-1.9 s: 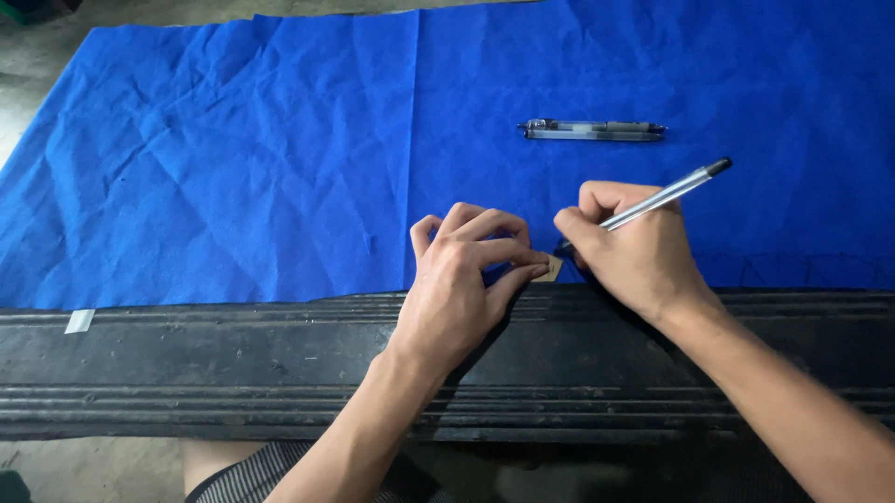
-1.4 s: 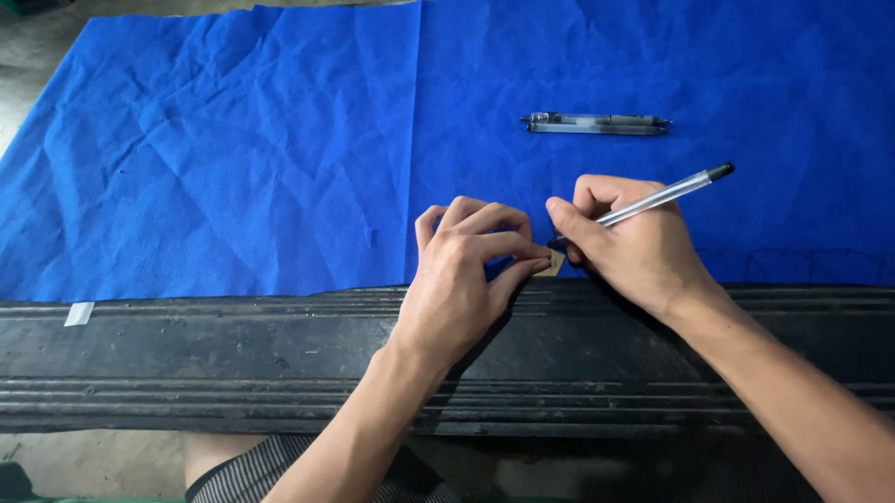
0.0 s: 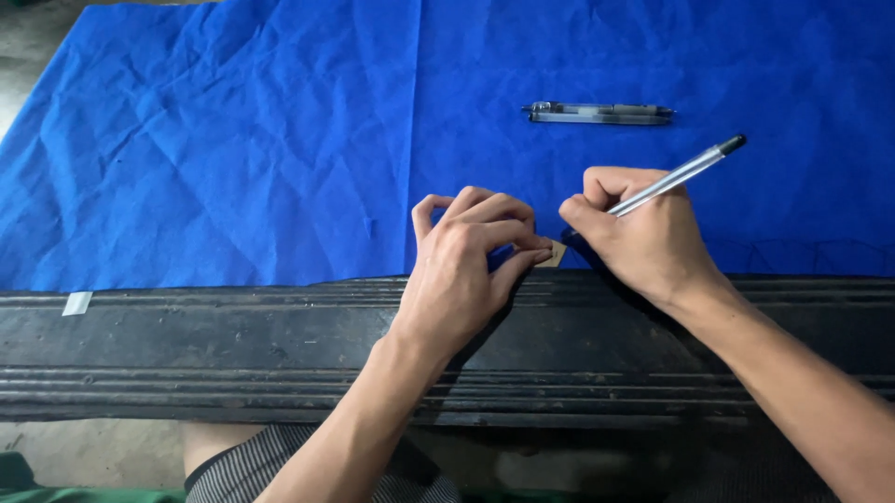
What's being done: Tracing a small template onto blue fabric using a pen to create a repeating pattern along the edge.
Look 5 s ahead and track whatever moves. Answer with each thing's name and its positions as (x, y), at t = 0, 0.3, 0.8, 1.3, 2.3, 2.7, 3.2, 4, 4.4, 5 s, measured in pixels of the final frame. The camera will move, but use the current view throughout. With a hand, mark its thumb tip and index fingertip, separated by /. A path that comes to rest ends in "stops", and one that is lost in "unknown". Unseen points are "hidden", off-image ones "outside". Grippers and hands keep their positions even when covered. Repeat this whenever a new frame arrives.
silver pen with black ends: (654, 189) (653, 190) (654, 191) (657, 189) (657, 201) (673, 191) (663, 193) stops
right hand: (571, 201)/(609, 230) (571, 203)/(611, 233) (565, 202)/(605, 236) (575, 203)/(616, 236) (576, 216)/(614, 248) (586, 196)/(619, 232) (570, 197)/(600, 236) stops

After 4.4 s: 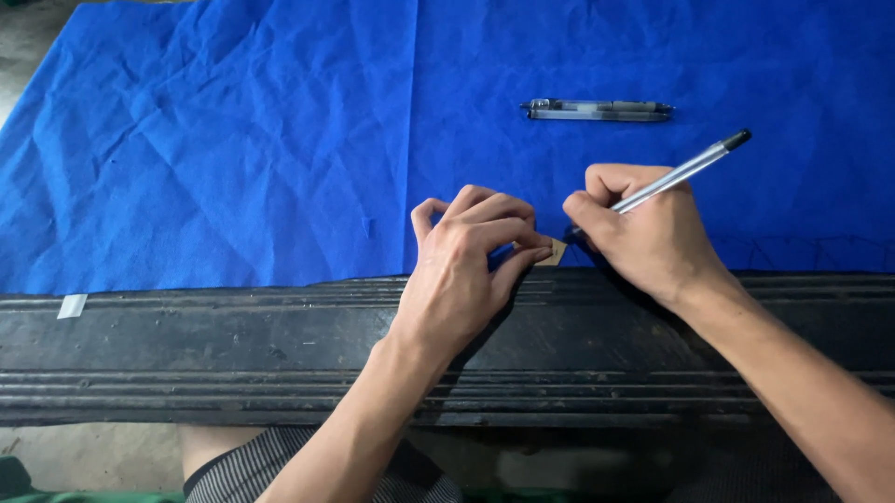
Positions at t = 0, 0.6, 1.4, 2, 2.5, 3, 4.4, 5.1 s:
silver pen with black ends: (659, 186) (656, 186) (672, 182) (665, 231) (660, 239) (665, 236) (604, 158) (605, 159)
left hand: (544, 255)/(539, 255) (543, 254)/(542, 253) (543, 251)/(543, 251) (551, 248)/(547, 255) (554, 247)/(542, 252) (544, 240)/(533, 240) (538, 247)/(507, 229) (538, 245)/(504, 236)
right hand: (569, 199)/(603, 233) (564, 194)/(597, 231) (572, 184)/(595, 223) (559, 224)/(557, 207) (559, 240)/(561, 222) (561, 238)/(564, 220) (503, 178)/(531, 214) (520, 187)/(556, 220)

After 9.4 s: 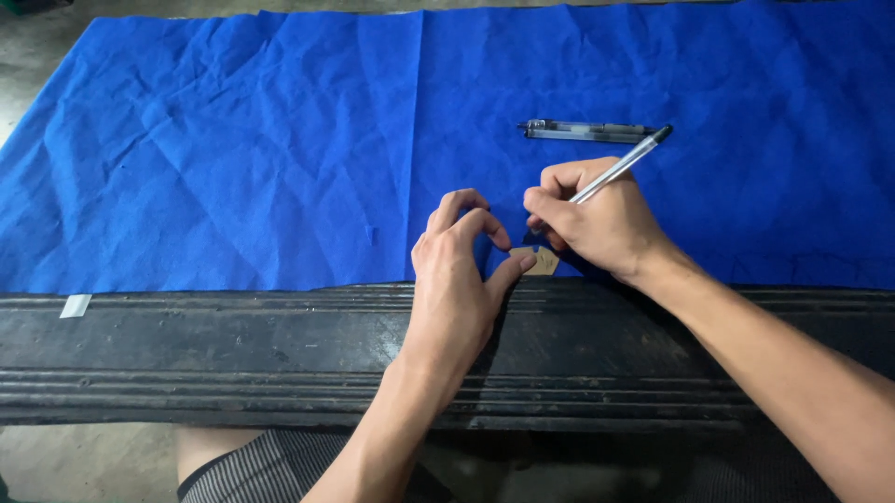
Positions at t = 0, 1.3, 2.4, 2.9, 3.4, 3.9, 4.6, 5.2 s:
silver pen with black ends: (603, 180) (592, 188) (601, 181) (607, 178) (608, 175) (605, 170) (600, 165) (585, 162)
right hand: (524, 195)/(556, 228) (502, 200)/(539, 234) (528, 199)/(571, 227) (534, 198)/(577, 227) (535, 200)/(582, 225) (534, 200)/(577, 226) (535, 200)/(577, 224) (525, 203)/(567, 224)

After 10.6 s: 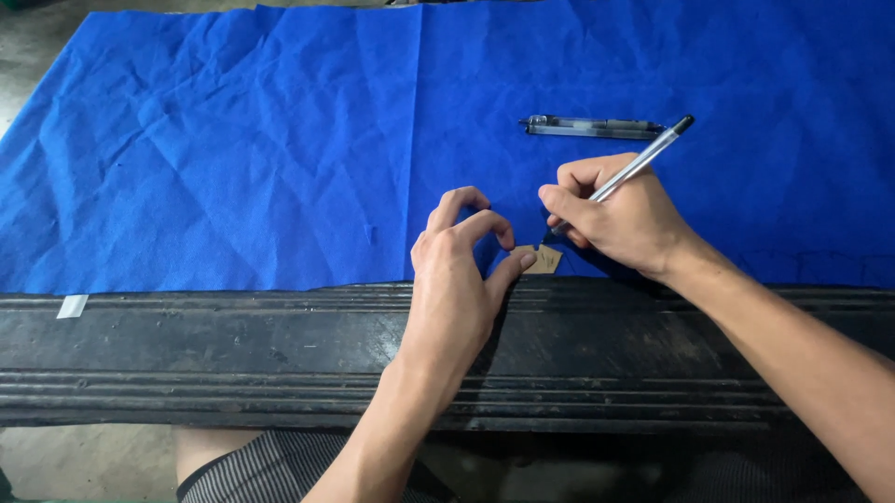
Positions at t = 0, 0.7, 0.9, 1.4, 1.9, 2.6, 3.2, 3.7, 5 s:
silver pen with black ends: (618, 179) (625, 175) (627, 176) (642, 286) (635, 290) (601, 331) (615, 299) (616, 299) (599, 327)
left hand: (533, 254)/(510, 249) (532, 256)/(508, 250) (532, 256)/(510, 250) (529, 256)/(507, 248) (523, 262)/(510, 226) (535, 263)/(514, 237) (532, 262)/(519, 223) (532, 262)/(520, 237) (538, 256)/(511, 246)
right hand: (539, 189)/(577, 228) (551, 201)/(596, 230) (554, 197)/(600, 227) (548, 268)/(554, 251) (544, 277)/(555, 260) (539, 275)/(540, 265) (542, 284)/(548, 250) (542, 280)/(550, 248) (535, 275)/(544, 269)

